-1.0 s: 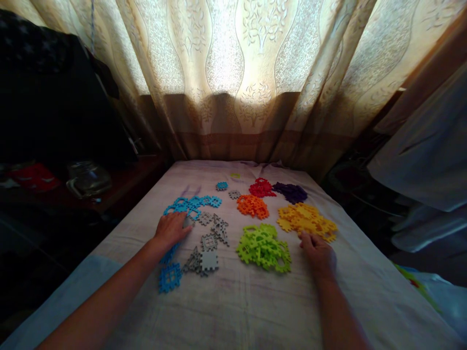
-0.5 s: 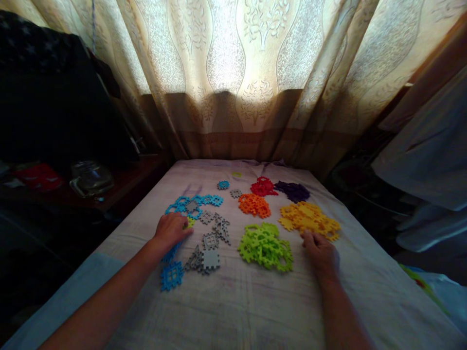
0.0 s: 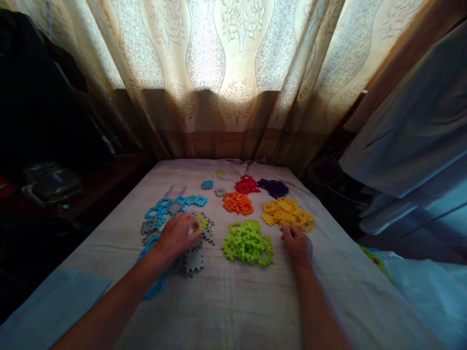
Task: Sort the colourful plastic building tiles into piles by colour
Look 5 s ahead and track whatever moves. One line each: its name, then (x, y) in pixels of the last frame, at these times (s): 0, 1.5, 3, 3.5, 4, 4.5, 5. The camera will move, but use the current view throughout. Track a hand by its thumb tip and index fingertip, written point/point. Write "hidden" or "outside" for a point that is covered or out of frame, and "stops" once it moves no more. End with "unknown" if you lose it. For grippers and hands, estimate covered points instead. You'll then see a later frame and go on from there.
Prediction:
pile of lime green tiles: (248, 243) (311, 253) (306, 257) stops
blue lattice tile: (207, 185) (207, 185) (207, 185) (195, 193) (191, 215) (199, 223) (199, 223)
left hand: (197, 232)/(197, 230) (316, 253)/(300, 235) (157, 233)/(159, 222) (141, 225)/(142, 219) (160, 202)/(157, 198) (177, 235)/(176, 218) (165, 241)/(167, 230)
right hand: (283, 225)/(279, 231) (322, 243)/(309, 241) (200, 199)/(202, 193) (189, 193)/(194, 189) (186, 220)/(188, 210) (211, 226)/(210, 220) (199, 233)/(199, 225)

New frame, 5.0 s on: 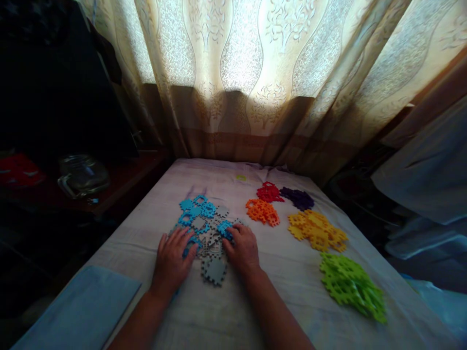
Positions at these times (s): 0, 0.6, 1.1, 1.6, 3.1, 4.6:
blue lattice tile: (226, 229) (258, 239) (269, 239) (270, 241) hidden hidden
blue lattice tile: (222, 205) (222, 205) (222, 205) (228, 231) (264, 238) hidden
blue open frame tile: (192, 240) (192, 240) (192, 240) (192, 240) (197, 245) (266, 239)
left hand: (195, 246)/(195, 234) (184, 234)/(185, 227) (186, 234)/(187, 229) (185, 234)/(187, 230) (197, 257)/(193, 239) (177, 261)/(178, 249)
right hand: (227, 240)/(226, 231) (265, 233)/(264, 236) (270, 233)/(267, 230) (230, 238)/(234, 230) (255, 239)/(253, 228) (271, 232)/(270, 229)

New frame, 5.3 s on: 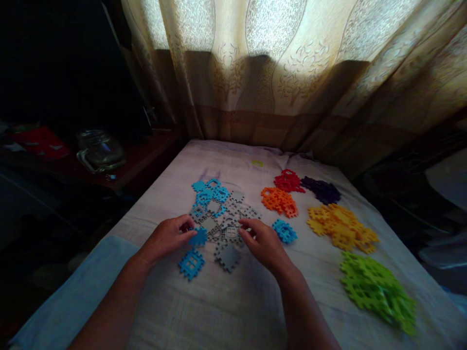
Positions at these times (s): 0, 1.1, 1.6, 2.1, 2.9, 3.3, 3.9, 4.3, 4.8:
solid blue tile: (198, 236) (284, 230) (284, 230) (284, 230) hidden hidden hidden hidden hidden
blue four-pane window tile: (191, 263) (191, 263) (191, 263) (193, 259) (283, 229) (283, 229) hidden hidden hidden
blue square frame tile: hidden hidden hidden hidden hidden (215, 207) (213, 207) (219, 199) (299, 220)
left hand: (195, 233)/(193, 232) (184, 215)/(186, 210) (184, 215)/(187, 211) (185, 216)/(189, 212) (191, 219)/(192, 207) (189, 216)/(192, 212) (184, 212)/(187, 211) stops
right hand: (242, 230)/(237, 223) (299, 223)/(297, 221) (197, 264)/(200, 251) (192, 273)/(193, 250) (282, 235)/(281, 222) (233, 223)/(233, 210) (212, 216)/(219, 207) (221, 206)/(223, 196) (311, 222)/(311, 218)

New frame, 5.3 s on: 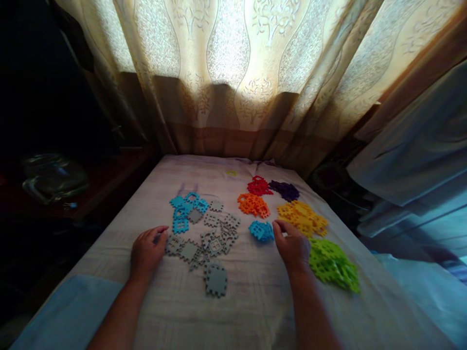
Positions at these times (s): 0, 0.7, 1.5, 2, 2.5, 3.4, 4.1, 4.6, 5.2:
blue arch frame tile: hidden hidden (205, 210) (274, 225) (265, 231) hidden hidden hidden hidden
blue cut-out tile: hidden hidden hidden (179, 216) (179, 216) (182, 216) (262, 233) hidden hidden
grey panel tile: (195, 216) (193, 218) (195, 227) stops
right hand: (276, 223)/(274, 224) (191, 225)/(188, 218) (204, 215)/(206, 206) (273, 228)/(277, 222) (270, 228)/(270, 224) (183, 217)/(185, 216) (263, 247)/(260, 245) (209, 232)/(205, 230) (179, 231)/(179, 222)

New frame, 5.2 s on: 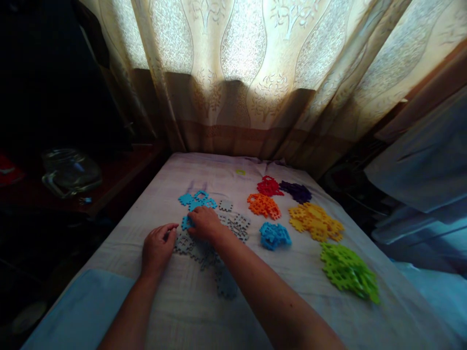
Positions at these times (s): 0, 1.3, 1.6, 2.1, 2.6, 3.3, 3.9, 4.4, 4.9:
blue window tile: (188, 223) (273, 234) hidden hidden hidden hidden hidden hidden hidden
blue openwork tile: (209, 203) (209, 203) (209, 203) (210, 204) (261, 221) (279, 237) hidden hidden hidden
solid blue tile: (196, 205) (196, 205) (196, 205) (196, 205) (196, 205) (196, 205) (196, 205) (195, 208) (265, 218)
right hand: (190, 229)/(189, 220) (278, 239)/(276, 227) (233, 214)/(228, 208) (209, 211)/(210, 201) (257, 224)/(263, 212) (283, 243)/(289, 232) (206, 213)/(206, 205) (191, 215)/(199, 203) (260, 223)/(265, 213)

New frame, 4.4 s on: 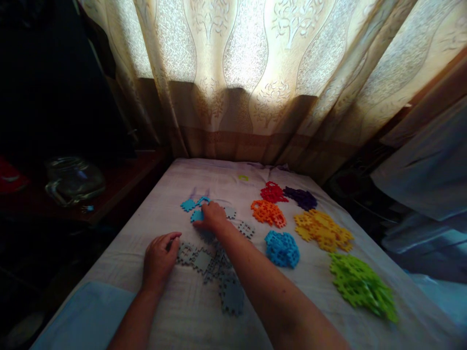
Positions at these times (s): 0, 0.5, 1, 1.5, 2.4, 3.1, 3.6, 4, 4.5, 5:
solid blue tile: (198, 216) (271, 227) (294, 234) (294, 243) hidden hidden hidden hidden hidden hidden
blue ring frame tile: (204, 201) (204, 201) (204, 201) (204, 201) (208, 203) (295, 247) hidden hidden hidden hidden
solid blue tile: (188, 205) (188, 205) (188, 205) (188, 205) (188, 205) (188, 205) (188, 205) (187, 205) (217, 214) (290, 249)
right hand: (194, 223)/(202, 210) (266, 232)/(270, 221) (293, 233)/(292, 233) (296, 233)/(296, 231) (207, 210)/(210, 204) (297, 258)/(304, 242) (233, 223)/(230, 210) (182, 213)/(190, 204) (216, 222)/(219, 209) (289, 256)/(288, 243)

